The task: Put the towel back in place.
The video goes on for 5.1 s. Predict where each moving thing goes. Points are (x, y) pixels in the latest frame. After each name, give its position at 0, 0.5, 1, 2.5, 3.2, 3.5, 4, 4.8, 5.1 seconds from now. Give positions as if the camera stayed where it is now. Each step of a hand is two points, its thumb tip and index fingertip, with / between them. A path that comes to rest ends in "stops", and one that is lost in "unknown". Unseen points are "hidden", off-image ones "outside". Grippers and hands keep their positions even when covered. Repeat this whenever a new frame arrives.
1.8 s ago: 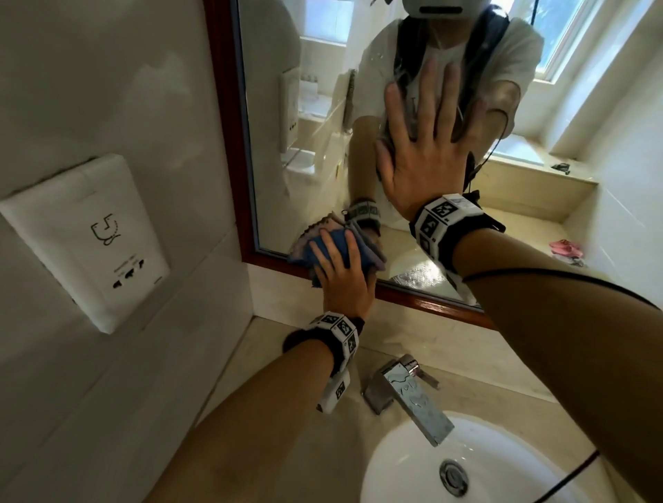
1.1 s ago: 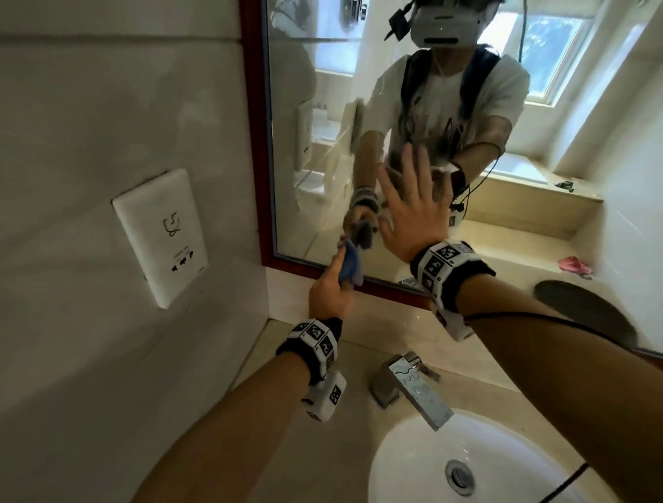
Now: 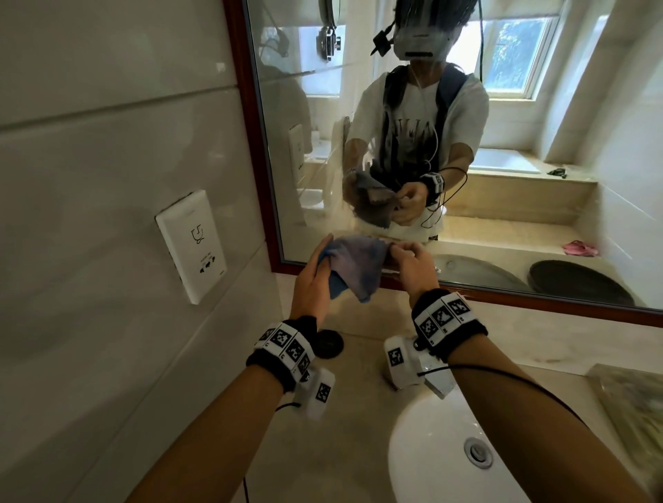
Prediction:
blue and pinkish-gray towel: (355, 265) (371, 262) (373, 266) (315, 193) (299, 195) (304, 254) (327, 268) (408, 288) (386, 256)
left hand: (328, 256)/(331, 238) (350, 261)/(348, 243) (377, 256)/(361, 222) (334, 210)/(343, 194) (316, 210)/(324, 185) (322, 267)/(330, 246) (345, 292)/(348, 269) (441, 300)/(425, 280) (413, 256)/(375, 240)
right hand: (391, 247)/(391, 249) (387, 228)/(389, 227) (383, 231)/(383, 228) (378, 149)/(381, 114) (380, 152)/(382, 120) (381, 169)/(382, 139) (384, 179)/(390, 148) (505, 233)/(497, 195) (503, 230)/(495, 195)

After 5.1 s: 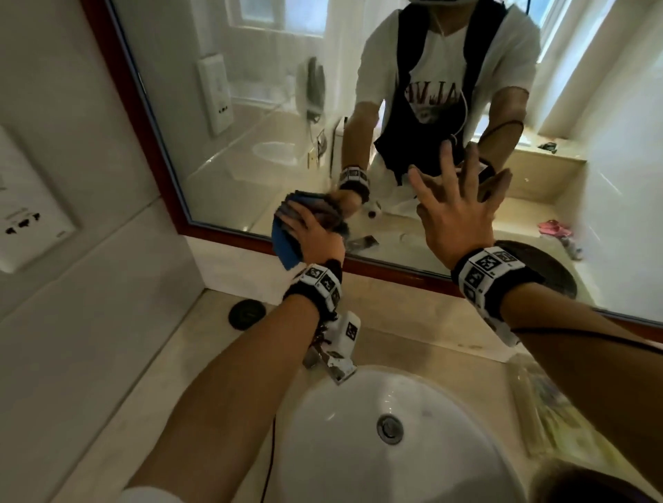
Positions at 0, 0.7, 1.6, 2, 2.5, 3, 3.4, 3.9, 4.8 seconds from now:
blue and pinkish-gray towel: (300, 226) (327, 241) (363, 247) (412, 261) (447, 273) (470, 278) (497, 265) (506, 285) (552, 314)
left hand: (333, 228)/(289, 206) (356, 241)/(315, 222) (399, 254)/(366, 223) (467, 271)/(420, 235) (504, 291)/(448, 253) (533, 292)/(472, 256) (550, 296)/(530, 234) (536, 340)/(530, 280) (561, 339)/(572, 307)
right hand: (426, 206)/(416, 163) (426, 207)/(417, 165) (468, 233)/(453, 188) (540, 253)/(549, 198) (570, 257)/(560, 205) (599, 269)/(599, 216) (601, 273)/(633, 223) (606, 282)/(636, 230) (647, 320)/(649, 275)

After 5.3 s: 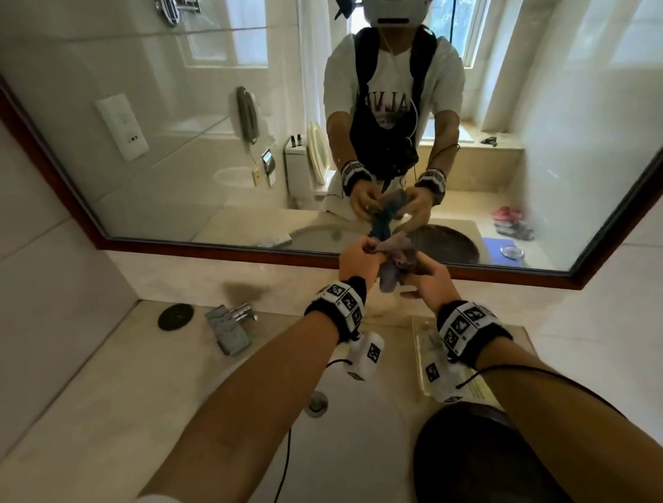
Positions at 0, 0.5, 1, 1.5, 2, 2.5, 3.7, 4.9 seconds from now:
blue and pinkish-gray towel: (392, 258) (339, 254) (312, 215) (288, 224) (372, 206) (432, 193) (469, 242) (538, 249)
left hand: (383, 253)/(382, 251) (333, 241)/(336, 240) (251, 218)/(240, 163) (233, 222)/(229, 171) (318, 196)/(309, 144) (343, 174)/(355, 119) (400, 183)/(378, 144) (475, 165)/(489, 120)
right hand: (402, 279)/(396, 254) (349, 260)/(344, 247) (325, 205)/(322, 200) (267, 227)/(269, 211) (342, 217)/(353, 190) (395, 198)/(414, 167) (435, 227)/(472, 223) (525, 222)/(547, 228)

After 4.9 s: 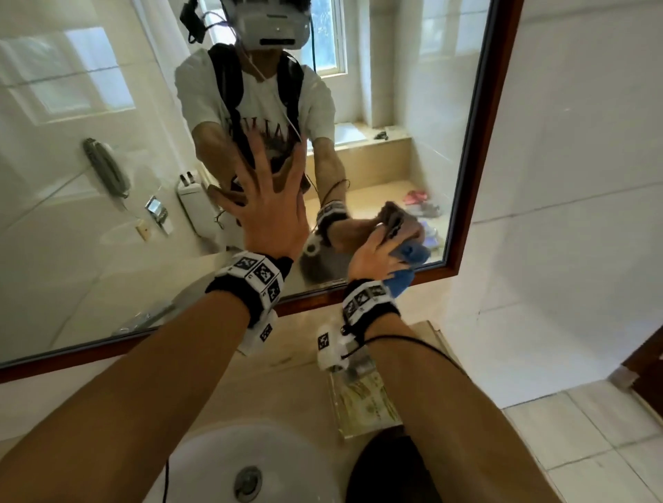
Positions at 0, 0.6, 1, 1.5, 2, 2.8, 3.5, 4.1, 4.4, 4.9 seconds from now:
blue and pinkish-gray towel: (403, 252) (405, 248) (443, 226) (423, 54) (405, 110) outside (368, 59) (366, 215) (363, 283) (336, 391)
left hand: (303, 189)/(297, 142) (301, 191)/(296, 147) (307, 192)/(297, 148) (308, 199)/(298, 149) (304, 202)/(297, 148) (305, 206)/(297, 149) (296, 201)/(281, 147) (315, 234)/(313, 177) (327, 276)/(328, 243) (308, 389)/(304, 356)
right hand: (381, 229)/(406, 227) (383, 223)/(412, 236) (436, 194)/(454, 225) (368, 41)/(405, 3) (362, 133)/(376, 84) outside (319, 93)/(322, 40) (340, 235)/(346, 197) (372, 262)/(361, 280) (342, 394)/(349, 345)

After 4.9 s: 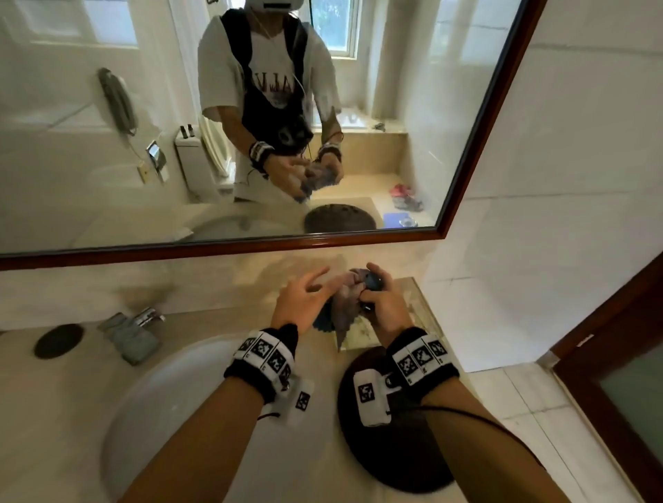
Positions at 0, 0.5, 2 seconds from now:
blue and pinkish-gray towel: (349, 301) (327, 355) (407, 404)
left hand: (347, 276)/(333, 267) (306, 358)/(311, 336) (379, 387)/(368, 361)
right hand: (357, 299)/(365, 267) (328, 359)/(333, 333) (414, 417)/(429, 371)

